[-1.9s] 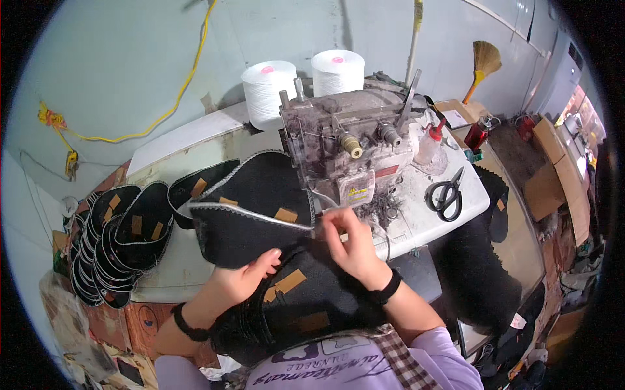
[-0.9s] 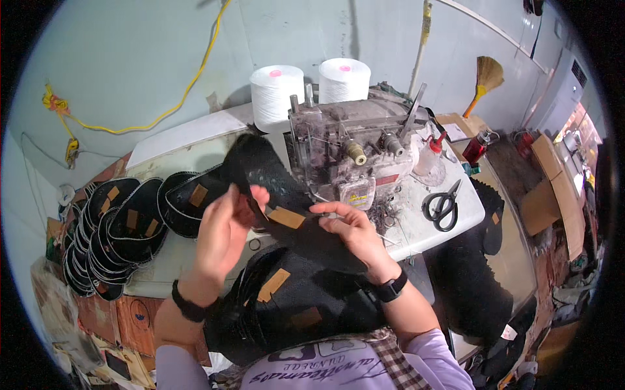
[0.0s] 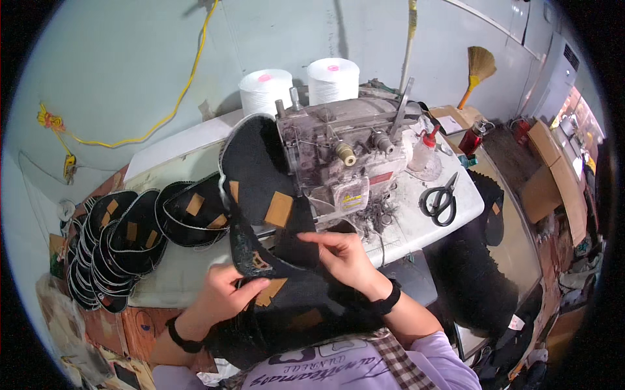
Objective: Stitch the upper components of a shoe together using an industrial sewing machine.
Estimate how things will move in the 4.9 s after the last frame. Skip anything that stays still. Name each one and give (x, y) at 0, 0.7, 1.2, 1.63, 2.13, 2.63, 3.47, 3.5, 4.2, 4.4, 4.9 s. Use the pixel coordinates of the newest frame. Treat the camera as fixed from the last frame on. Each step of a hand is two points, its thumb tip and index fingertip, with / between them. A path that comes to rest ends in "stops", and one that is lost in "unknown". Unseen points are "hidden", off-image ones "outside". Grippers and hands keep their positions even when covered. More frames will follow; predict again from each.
black fabric shoe upper: (266, 200) (311, 205) (248, 175) (243, 206) (197, 209) (190, 202) stops
black fabric shoe upper: (303, 302) (303, 302) (303, 302) (303, 302) (312, 287) (272, 201) (271, 182) (270, 177) (271, 216) (261, 188) (246, 217)
left hand: (266, 282)/(267, 268) (229, 197)/(259, 202) (207, 181)/(209, 180) (276, 242)/(272, 232) (194, 222)/(192, 239) (217, 153)/(237, 159) (267, 260)/(270, 249) (267, 254)/(270, 246) (224, 179)/(247, 190) (219, 162)/(232, 164) (274, 257)/(274, 253)
right hand: (322, 247)/(303, 237) (315, 250)/(309, 234) (310, 234)/(299, 219) (306, 257)/(302, 250) (344, 236)/(346, 234) (312, 226)/(304, 212) (317, 253)/(303, 240) (317, 253)/(305, 240) (322, 249)/(310, 226) (315, 241)/(303, 221) (320, 237)/(313, 236)

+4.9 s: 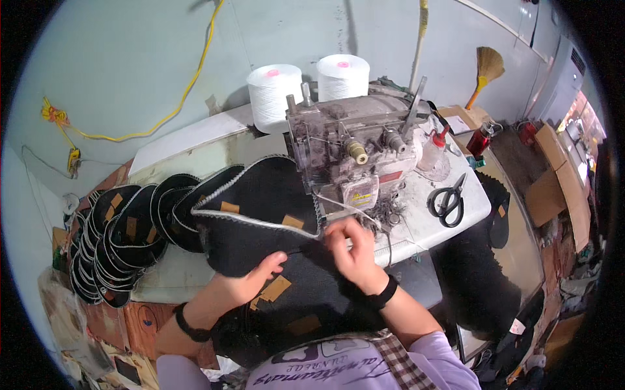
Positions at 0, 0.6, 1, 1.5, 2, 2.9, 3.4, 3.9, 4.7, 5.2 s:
black fabric shoe upper: (256, 214) (204, 204) (191, 204) stops
black fabric shoe upper: (301, 302) (315, 298) (312, 289) (281, 206) (267, 199) (297, 183) (329, 198) (268, 190) (263, 188) (247, 170)
left hand: (282, 255)/(281, 251) (202, 212)/(198, 227) (265, 260)/(268, 246) (224, 162)/(250, 166) (212, 151)/(234, 160) (271, 255)/(280, 247) (237, 195)/(268, 201) (222, 163)/(228, 165) (211, 176)/(216, 178) (201, 182)/(207, 178)
right hand: (328, 236)/(321, 234) (330, 261)/(328, 251) (351, 238)/(347, 232) (320, 225)/(312, 213) (317, 229)/(310, 217) (335, 249)/(321, 235) (330, 244)/(323, 232) (325, 238)/(309, 218) (330, 235)/(316, 213) (315, 232)/(307, 212)

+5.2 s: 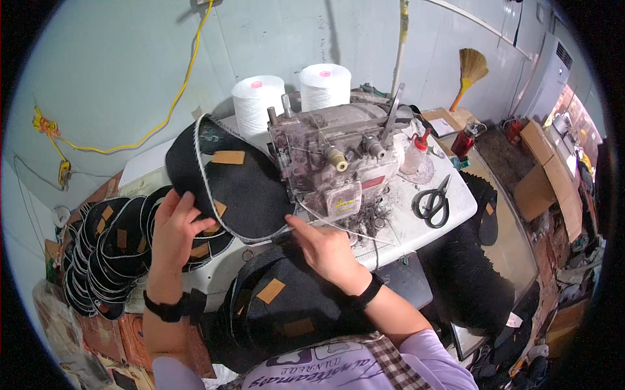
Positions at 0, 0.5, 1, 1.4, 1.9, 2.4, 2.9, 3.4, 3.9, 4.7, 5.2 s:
black fabric shoe upper: (232, 180) (240, 231) (237, 179) (189, 214) (179, 218) stops
black fabric shoe upper: (295, 305) (295, 305) (295, 305) (303, 304) (281, 235) (261, 226) (233, 193) (248, 231) (282, 173) (257, 205) (233, 176)
left hand: (189, 193)/(195, 189) (252, 279)/(256, 270) (244, 204)/(243, 205) (183, 228)/(178, 237) (225, 208)/(242, 199) (204, 194)/(239, 195) (171, 178)/(184, 182) (240, 297)/(244, 283) (252, 252)/(260, 238) (209, 176)/(228, 176) (208, 186)/(209, 186)
right hand: (301, 239)/(292, 220) (309, 238)/(298, 220) (289, 272)/(287, 256) (318, 273)/(317, 264) (318, 224)/(310, 211) (324, 226)/(301, 221) (291, 238)/(280, 226) (306, 248)/(292, 235) (304, 262)/(302, 259) (312, 251)/(301, 234) (304, 236)/(296, 218)

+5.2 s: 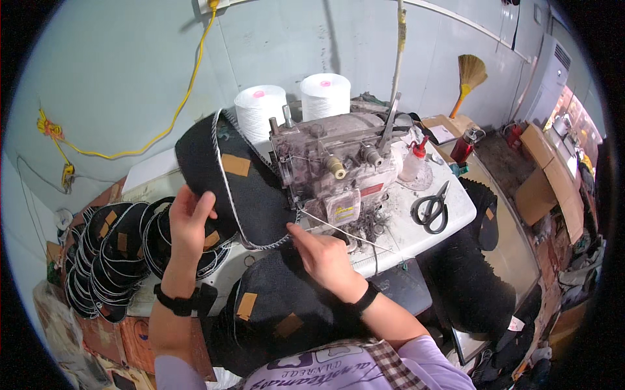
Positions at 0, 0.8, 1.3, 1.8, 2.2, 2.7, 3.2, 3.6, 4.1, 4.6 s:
black fabric shoe upper: (236, 183) (251, 217) (195, 207) (186, 213) stops
stack of black fabric shoe uppers: (483, 209) (483, 209) (483, 209) (483, 209) (483, 209) (477, 209) (487, 208) (530, 220) (414, 269) (305, 327)
left hand: (212, 192)/(212, 193) (274, 257)/(273, 246) (189, 227)/(181, 239) (142, 244)/(130, 242) (186, 302)/(184, 288) (265, 303)/(239, 295) (249, 302)/(227, 292) (258, 299)/(254, 296) (243, 342)/(231, 296) (272, 370)/(244, 314)
right hand: (304, 241)/(297, 225) (312, 247)/(308, 224) (352, 251)/(352, 239) (428, 260)/(428, 248) (484, 247)/(486, 240) (465, 209)/(472, 203) (480, 209)/(486, 211) (526, 230)/(524, 241) (435, 307)/(457, 314) (373, 350)/(360, 337)

